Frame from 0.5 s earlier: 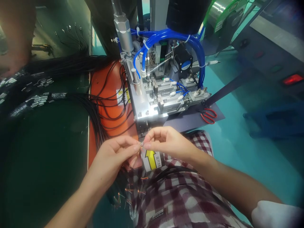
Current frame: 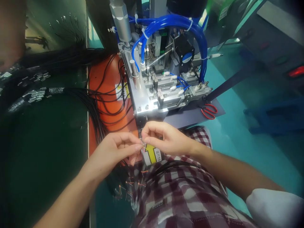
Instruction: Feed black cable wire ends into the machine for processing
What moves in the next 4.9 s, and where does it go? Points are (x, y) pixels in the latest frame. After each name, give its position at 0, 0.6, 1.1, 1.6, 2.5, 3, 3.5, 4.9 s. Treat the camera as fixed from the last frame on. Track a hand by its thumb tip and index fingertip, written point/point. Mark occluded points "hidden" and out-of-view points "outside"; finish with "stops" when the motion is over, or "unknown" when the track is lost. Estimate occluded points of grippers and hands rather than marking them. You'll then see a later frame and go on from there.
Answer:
black cable with stripped wire ends: (142, 143) (142, 138) (148, 131) (149, 131) (146, 132) (153, 129) (154, 130) (153, 124)
left hand: (144, 146)/(141, 150) (144, 139)/(140, 144) (150, 132)/(145, 138) (150, 132)/(146, 138) (147, 133)/(144, 140) (151, 134)/(152, 135) (152, 133)/(153, 132) (146, 129)/(151, 125)
right hand: (144, 141)/(146, 144) (144, 135)/(146, 139) (149, 133)/(151, 134) (151, 133)/(153, 133) (149, 132)/(153, 139) (155, 131)/(162, 139) (155, 127)/(163, 136) (154, 121)/(159, 128)

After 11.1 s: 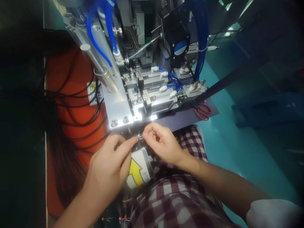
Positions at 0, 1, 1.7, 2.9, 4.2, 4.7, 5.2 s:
left hand: (128, 147)/(136, 139) (128, 148)/(136, 140) (127, 147)/(136, 139) (128, 147)/(136, 139) (121, 150)/(132, 142) (118, 150)/(131, 142) (118, 150)/(132, 142)

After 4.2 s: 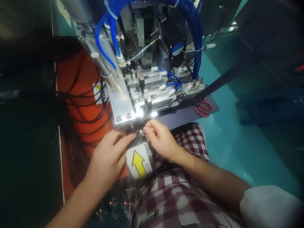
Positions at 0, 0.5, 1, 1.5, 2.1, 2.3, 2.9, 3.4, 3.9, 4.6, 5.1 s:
black cable with stripped wire ends: (139, 133) (138, 134) (138, 134) (138, 134) (122, 141) (120, 141) (113, 124) (92, 128) hidden hidden hidden
black cable with stripped wire ends: hidden hidden hidden hidden hidden hidden (112, 171) (103, 169) (109, 151) (111, 149) (132, 159)
left hand: (124, 143)/(135, 137) (122, 144)/(134, 137) (122, 144)/(134, 137) (123, 143)/(132, 137) (107, 153)/(117, 145) (104, 159)/(117, 145) (101, 139)/(112, 127) (74, 160)/(92, 150) (48, 127)/(45, 111) (72, 140)/(79, 134) (129, 168)/(136, 164)
right hand: (144, 128)/(147, 134) (144, 129)/(147, 136) (143, 129)/(147, 136) (142, 129)/(147, 135) (150, 125)/(151, 133) (168, 129)/(165, 136) (173, 150)/(173, 156) (111, 183)/(118, 177) (135, 163)/(138, 172) (140, 165)/(134, 168) (139, 162)/(142, 168)

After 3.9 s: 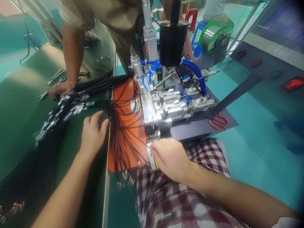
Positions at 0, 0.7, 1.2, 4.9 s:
black cable with stripped wire ends: (139, 139) (139, 141) (152, 148) hidden
left hand: (110, 122)/(110, 114) (122, 129)/(124, 127) (151, 151)/(155, 151) (67, 88)/(63, 87)

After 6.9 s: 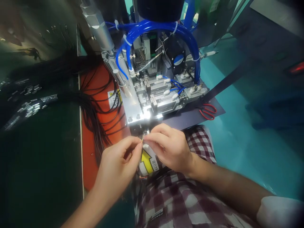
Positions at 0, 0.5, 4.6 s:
left hand: (142, 147)/(142, 150) (141, 146)/(142, 139) unknown
right hand: (148, 140)/(143, 141) (141, 144)/(144, 147) (53, 165)/(44, 168)

